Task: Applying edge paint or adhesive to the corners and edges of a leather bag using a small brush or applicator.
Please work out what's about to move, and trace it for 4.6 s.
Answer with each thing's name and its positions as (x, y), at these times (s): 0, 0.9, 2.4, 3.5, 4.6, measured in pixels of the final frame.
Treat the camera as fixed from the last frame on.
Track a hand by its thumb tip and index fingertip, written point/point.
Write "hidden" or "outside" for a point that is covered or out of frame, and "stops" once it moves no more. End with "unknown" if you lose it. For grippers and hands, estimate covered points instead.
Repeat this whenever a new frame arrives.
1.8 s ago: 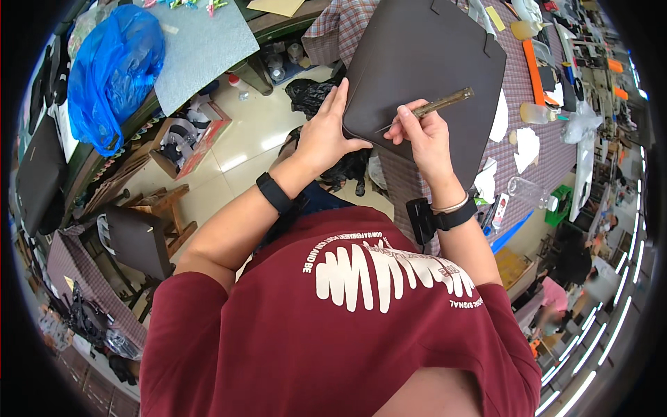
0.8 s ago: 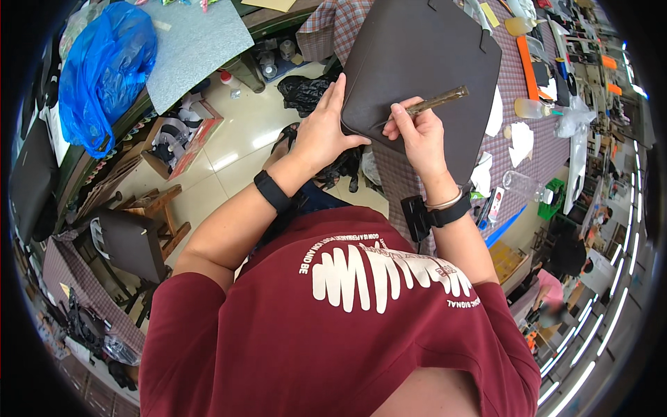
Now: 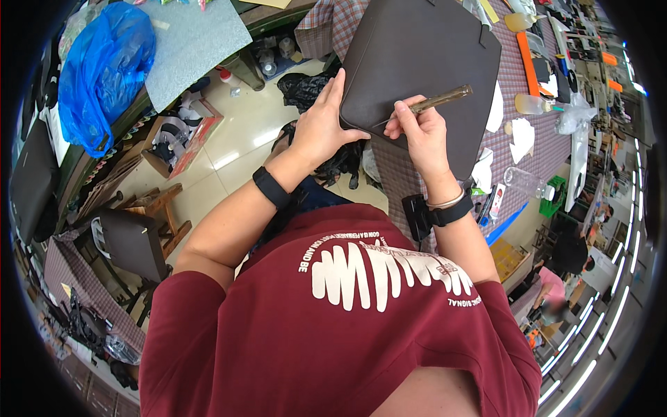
wooden-handled applicator awl: (428, 103) (424, 99) (391, 171) (388, 169) (388, 163)
right hand: (398, 102)/(397, 110) (395, 103)/(394, 108) (382, 145)/(380, 126) (385, 147)/(375, 127) (374, 142)/(378, 113)

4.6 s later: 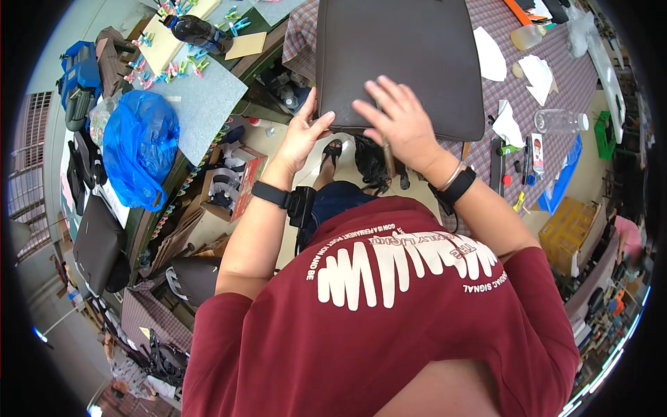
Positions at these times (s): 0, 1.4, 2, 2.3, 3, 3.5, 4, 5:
dark brown leather bag: (400, 54) (394, 58) (400, 38) (397, 30) (415, 56) (408, 64) (409, 65) (422, 66)
wooden-handled applicator awl: (388, 149) (469, 145) (501, 128) (490, 112) (503, 160) (500, 227) (505, 244) (536, 236)
left hand: (333, 114)/(316, 90) (317, 91)/(313, 90) (352, 53)/(308, 11) (352, 45)/(308, 7) (369, 84)/(352, 74) (377, 112)/(381, 127) (374, 115)/(376, 137) (366, 142)/(356, 113)
right hand: (370, 135)/(357, 107) (456, 119)/(467, 118) (492, 99)/(486, 99) (481, 91)/(478, 90) (501, 136)/(507, 124) (496, 202)/(493, 198) (504, 222)/(499, 219) (536, 222)/(530, 218)

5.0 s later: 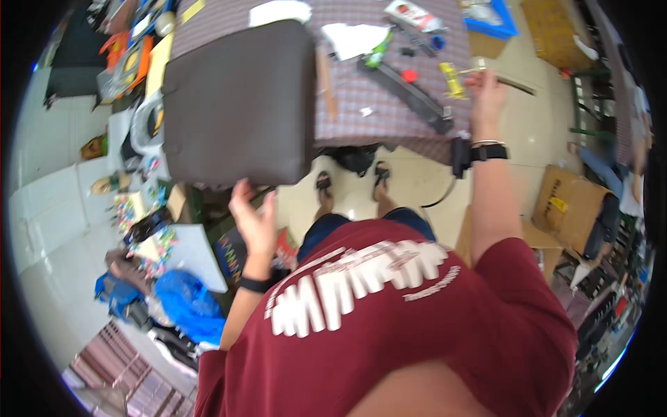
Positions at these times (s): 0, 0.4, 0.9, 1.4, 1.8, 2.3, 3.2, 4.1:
dark brown leather bag: (240, 106) (238, 106) (239, 110) (238, 121) stops
wooden-handled applicator awl: (504, 80) (488, 62) (469, 39) (393, 52) (305, 95) (304, 101) (358, 178) (340, 178)
left hand: (269, 195)/(245, 186) (278, 177)/(277, 175) (290, 177)/(277, 171) (302, 172)/(279, 168) stops
right hand: (490, 69)/(481, 72) (469, 53)/(465, 57) (450, 36)/(450, 40) (374, 64)/(373, 74) (292, 121)/(299, 126) (292, 122)/(299, 129) (335, 160)/(312, 155) (327, 161)/(300, 157)

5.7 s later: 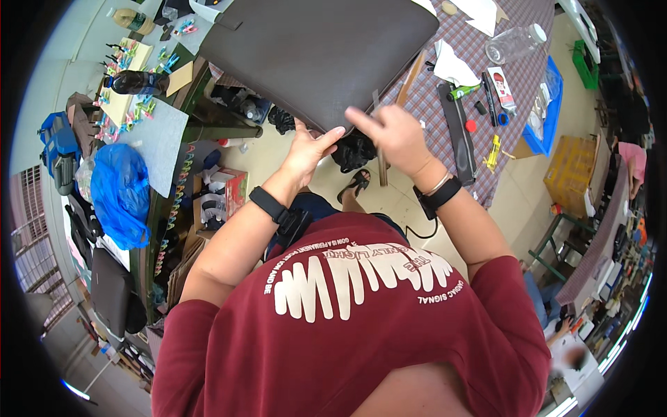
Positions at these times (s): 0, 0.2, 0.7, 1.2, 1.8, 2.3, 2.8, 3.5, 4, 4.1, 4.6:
dark brown leather bag: (318, 47) (320, 47) (319, 46) (319, 35) (308, 33) (303, 31) (290, 4) (331, 14) (327, 22) (311, 17) (320, 21)
wooden-handled applicator awl: (380, 151) (394, 146) (410, 145) (375, 159) (365, 148) (366, 167) (409, 146) (384, 135) (393, 123) (335, 122) (318, 114)
left hand: (342, 129)/(307, 112) (342, 129)/(313, 111) (287, 120)/(291, 124) (209, 3)/(217, 9) outside outside outside outside (244, 70)/(228, 44) (246, 76)/(238, 64) (259, 59)/(261, 62)
right hand: (376, 131)/(353, 113) (386, 127)/(365, 104) (415, 119)/(414, 91) (372, 137)/(395, 113) (374, 130)/(383, 115) (376, 142)/(383, 140) (414, 123)/(435, 111) (390, 112)/(410, 102) (381, 88)/(387, 92) (329, 86)/(334, 82) (317, 83)/(313, 53)

